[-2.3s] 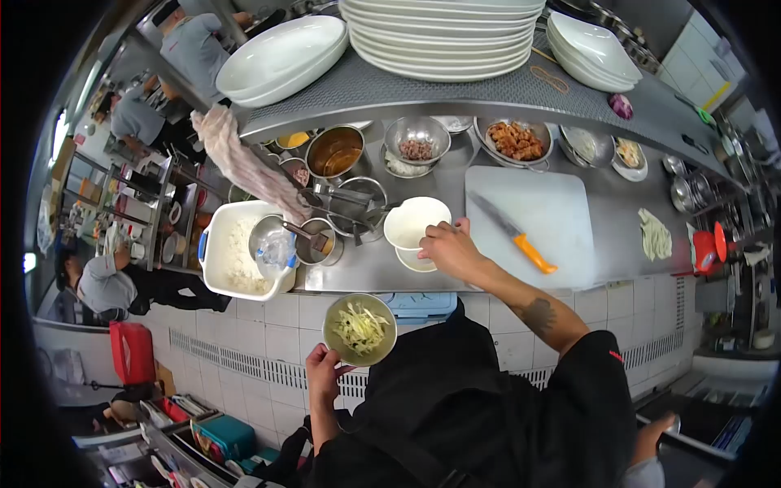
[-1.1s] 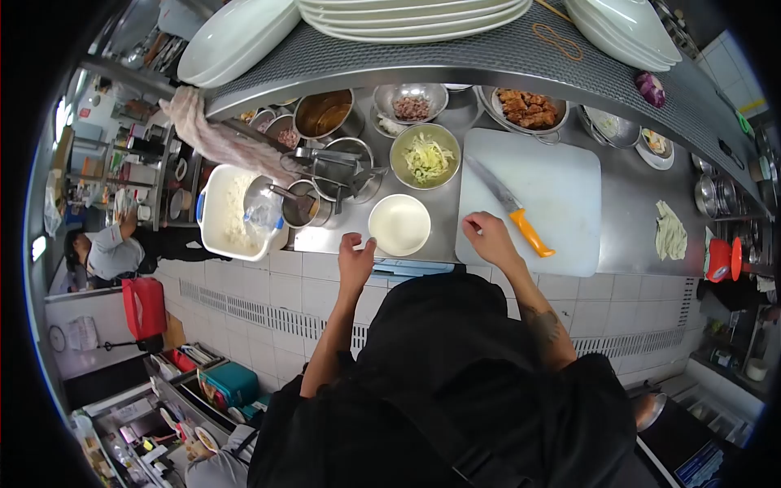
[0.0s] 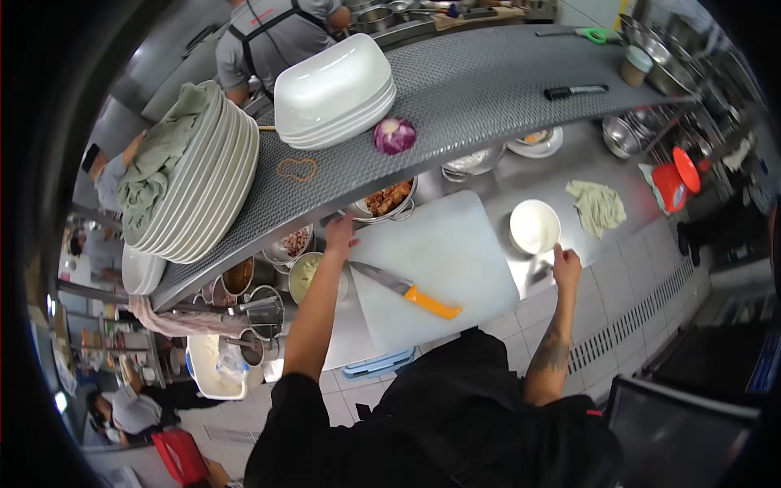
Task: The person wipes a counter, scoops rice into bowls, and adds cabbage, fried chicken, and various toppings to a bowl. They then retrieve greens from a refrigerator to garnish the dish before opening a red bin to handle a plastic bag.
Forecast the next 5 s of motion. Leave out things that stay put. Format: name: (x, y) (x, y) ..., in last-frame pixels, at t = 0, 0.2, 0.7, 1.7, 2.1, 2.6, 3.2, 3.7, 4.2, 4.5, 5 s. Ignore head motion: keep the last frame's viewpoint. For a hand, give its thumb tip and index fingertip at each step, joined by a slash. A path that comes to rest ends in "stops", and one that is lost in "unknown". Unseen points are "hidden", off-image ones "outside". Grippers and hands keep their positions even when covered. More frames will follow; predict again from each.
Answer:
two-handled steel colander: (383, 199) (386, 203) (392, 210) (732, 253) (738, 242) (758, 196) (757, 185) (764, 178) (760, 171) (750, 185) (717, 216)
small steel mixing bowl: hidden hidden hidden (744, 126) (744, 126) (751, 129) (738, 192) (741, 186) (736, 186) (728, 207) (688, 299)
fried chicken pieces: (387, 199) (390, 201) (397, 210) (729, 257) (736, 245) (758, 201) (756, 190) (756, 187) (742, 189) (737, 208) (701, 294)
left hand: (352, 218)/(350, 220) (353, 205)/(349, 207) (341, 243)/(336, 245) (721, 227)/(719, 221) (754, 179)/(754, 173) (754, 139)/(752, 137) (734, 203)/(736, 200) (736, 196)/(739, 194) (731, 200)/(733, 197) (724, 229)/(727, 225) (688, 324)/(691, 315)
right hand: (558, 247)/(560, 258) (561, 238)/(562, 247) (522, 255)/(524, 260) (731, 288)/(729, 287) (740, 271)/(739, 271) (765, 216)/(764, 219) (765, 183)/(765, 181) (768, 176)/(768, 174) (769, 181)/(770, 179) (758, 202)/(757, 201) (713, 206)/(710, 203)

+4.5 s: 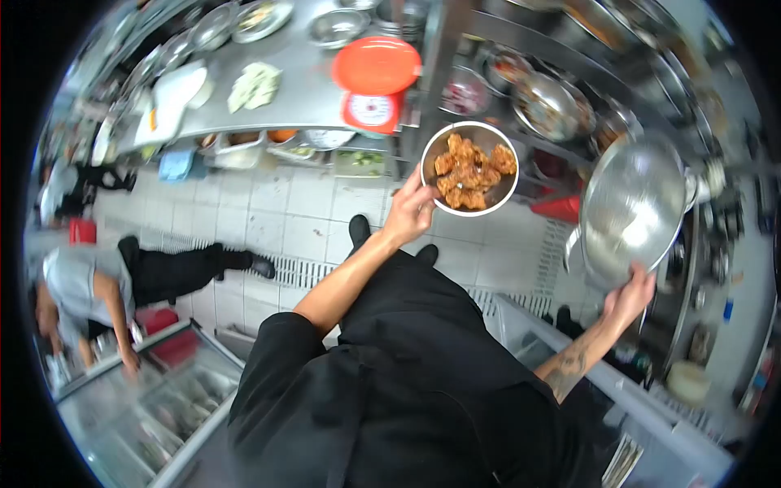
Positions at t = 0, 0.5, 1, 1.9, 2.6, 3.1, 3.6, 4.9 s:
two-handled steel colander: (632, 210) (272, 102) (239, 34) hidden hidden hidden hidden hidden
small steel mixing bowl: (470, 168) (231, 213) (201, 236) (216, 243) (294, 236) (304, 255) (289, 272) (357, 156)
fried chicken pieces: (471, 172) (234, 213) (207, 238) (221, 247) (296, 240) (305, 260) (291, 277) (361, 156)
left hand: (428, 203)/(434, 197) (233, 252)/(231, 241) (210, 268)/(207, 262) (225, 269)/(220, 258) (302, 256)/(300, 254) (313, 272)/(311, 271) (302, 285)/(301, 285) (341, 200)/(344, 192)
right hand: (637, 265)/(639, 263) (319, 104)/(322, 99) (258, 46)/(262, 45) (156, 152)/(157, 153) (424, 195)/(428, 193) (428, 191)/(429, 186) (413, 185)/(419, 185) (401, 123)/(400, 129)

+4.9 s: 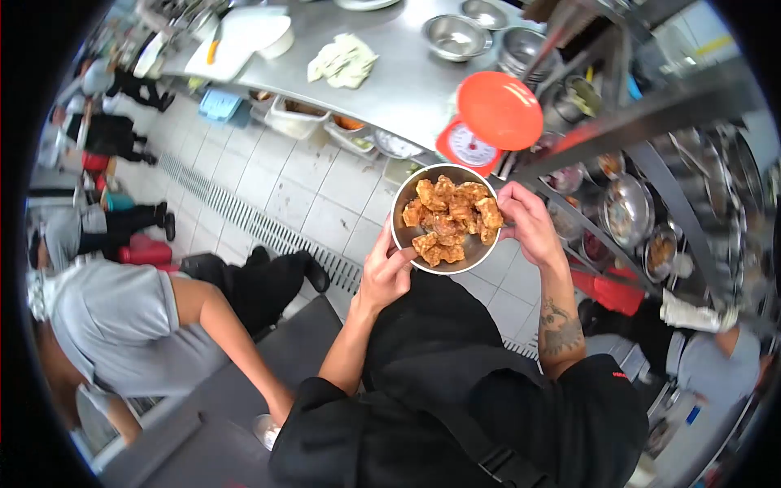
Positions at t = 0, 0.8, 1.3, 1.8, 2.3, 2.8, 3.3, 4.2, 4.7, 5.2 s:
small steel mixing bowl: (445, 220) (538, 231) (661, 274) (693, 275) (653, 241) (648, 225) (638, 250) (602, 234) (589, 230) (525, 194)
fried chicken pieces: (448, 218) (539, 232) (661, 274) (692, 276) (652, 238) (647, 224) (635, 248) (600, 235) (588, 233) (521, 190)
pinch of chopped green peppers: hidden hidden hidden (737, 265) (641, 225) (636, 207) (620, 234) (585, 215) (569, 216) (500, 177)
metal fried-garlic spoon: hidden hidden hidden hidden hidden hidden (720, 162) (726, 188) (730, 192) (734, 197)
left hand: (408, 254)/(416, 250) (504, 242)/(512, 205) (641, 269)/(648, 231) (684, 257)/(681, 233) (631, 230)/(626, 197) (618, 217)/(618, 183) (610, 239)/(602, 204) (565, 216)/(558, 186) (547, 222)/(544, 185) (466, 169)/(480, 138)
right hand: (503, 200)/(498, 205) (776, 260)/(772, 256) (748, 175)/(746, 171) (737, 278)/(735, 262) (712, 164)/(711, 146) (728, 186)/(725, 177) (737, 186)/(739, 187) (730, 192)/(731, 190) (693, 269)/(693, 237) (579, 213)/(580, 232)

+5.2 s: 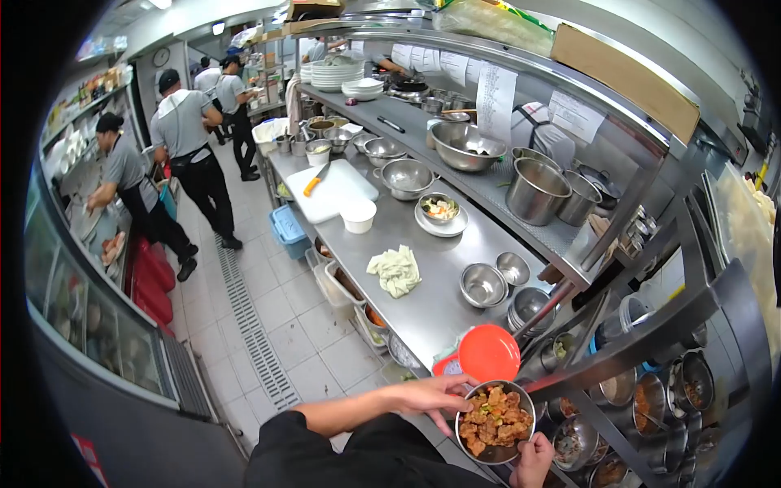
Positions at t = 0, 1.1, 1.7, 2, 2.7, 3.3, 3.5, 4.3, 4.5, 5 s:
small steel mixing bowl: (495, 422) (426, 364) (423, 360) (419, 359) (419, 363) (417, 365) (419, 368) (445, 390) (481, 418) (577, 448)
fried chicken pieces: (494, 420) (425, 362) (422, 359) (418, 357) (418, 363) (417, 363) (419, 366) (446, 389) (480, 417) (576, 447)
pinch of chopped green peppers: (484, 410) (424, 349) (421, 346) (418, 345) (421, 349) (418, 351) (421, 355) (438, 376) (473, 405) (571, 438)
paper order ticket: (402, 55) (387, 53) (400, 56) (400, 56) (390, 55) (393, 38) (392, 37) hidden hidden hidden
left hand: (468, 401)/(482, 386) (361, 55)/(374, 55) (368, 49)/(375, 54) (375, 58)/(385, 61) (366, 51)/(375, 53) (357, 35)/(365, 32) (357, 38)/(367, 34) (444, 352)/(459, 370) (480, 381)/(488, 394) (576, 420)/(579, 424)
right hand: (527, 438)/(524, 449) (445, 392)/(433, 394) (438, 389)/(428, 394) (435, 387)/(426, 393) (435, 392)/(428, 395) (433, 394)/(428, 395) (434, 396)/(428, 398) (494, 419)/(491, 428) (646, 414)/(652, 414) (649, 417)/(649, 413)

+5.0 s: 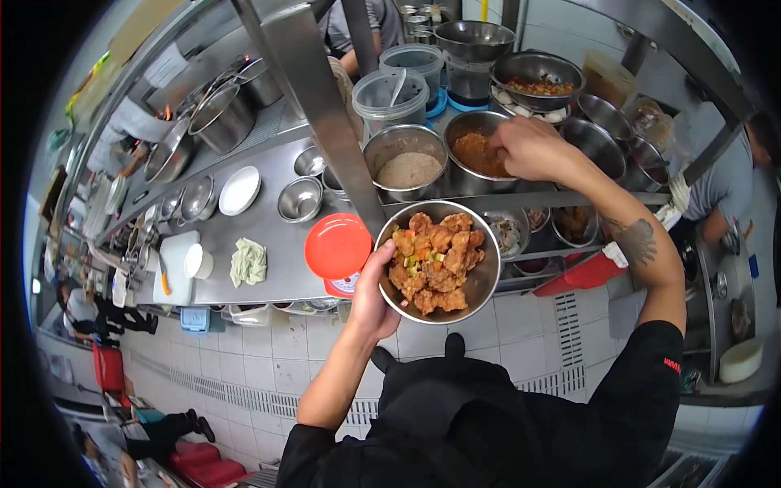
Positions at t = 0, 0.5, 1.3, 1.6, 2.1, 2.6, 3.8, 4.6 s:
small steel mixing bowl: (438, 261) (460, 241) (425, 256) (430, 252) (486, 292) (488, 318) (653, 238) (711, 317)
fried chicken pieces: (436, 261) (456, 240) (420, 256) (427, 252) (485, 292) (487, 318) (651, 237) (711, 317)
pinch of chopped green peppers: (416, 260) (435, 241) hidden hidden hidden hidden hidden hidden
metal fried-garlic spoon: (498, 149) (499, 151) hidden hidden (510, 159) (510, 159) hidden hidden
metal seasoning spoon: hidden hidden (405, 166) (422, 189) hidden hidden hidden hidden
metal chili spoon: hidden hidden hidden hidden (682, 168) (652, 163) (678, 169) hidden
left hand: (388, 245)/(416, 236) (407, 216)/(437, 212) (372, 230)/(406, 228) (372, 222)/(408, 215) (457, 274)/(470, 265) (472, 298)/(478, 296) (647, 214)/(639, 212) (718, 300)/(711, 308)
right hand: (510, 152)/(506, 148) (541, 146)/(532, 142) (422, 150)/(418, 145) (471, 166)/(461, 160) (556, 131)/(558, 127) (653, 164)/(650, 159) (672, 165)/(669, 165) unknown

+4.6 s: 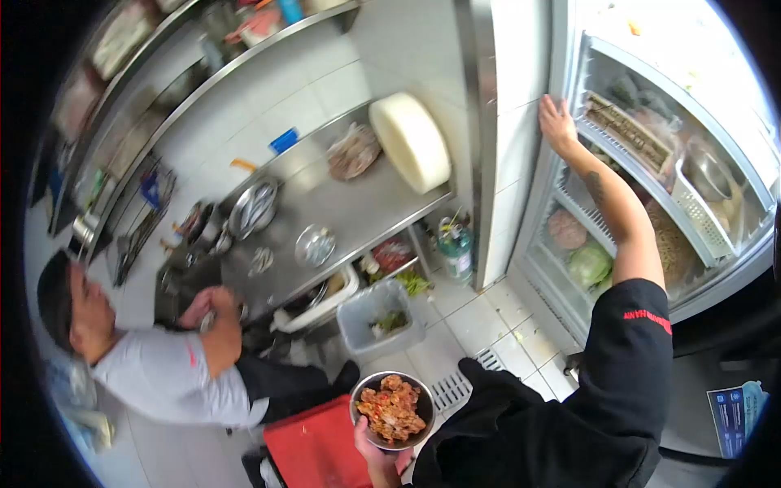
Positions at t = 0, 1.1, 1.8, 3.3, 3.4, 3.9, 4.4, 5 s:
small steel mixing bowl: (392, 410) (397, 220) (493, 235) (547, 201) stops
fried chicken pieces: (392, 409) (396, 219) (493, 235) (546, 200) stops
glass refrigerator door: (653, 183) (670, 388) (722, 426) stops
left hand: (361, 421)/(374, 398) (375, 204)/(398, 207) (479, 214)/(496, 223) (534, 181)/(546, 192) stops
right hand: (549, 132)/(546, 119) outside (701, 295)/(709, 289) (705, 146)/(712, 138) (701, 144)/(708, 135) (701, 139)/(702, 144) (693, 145)/(693, 146) (700, 159)/(705, 162)

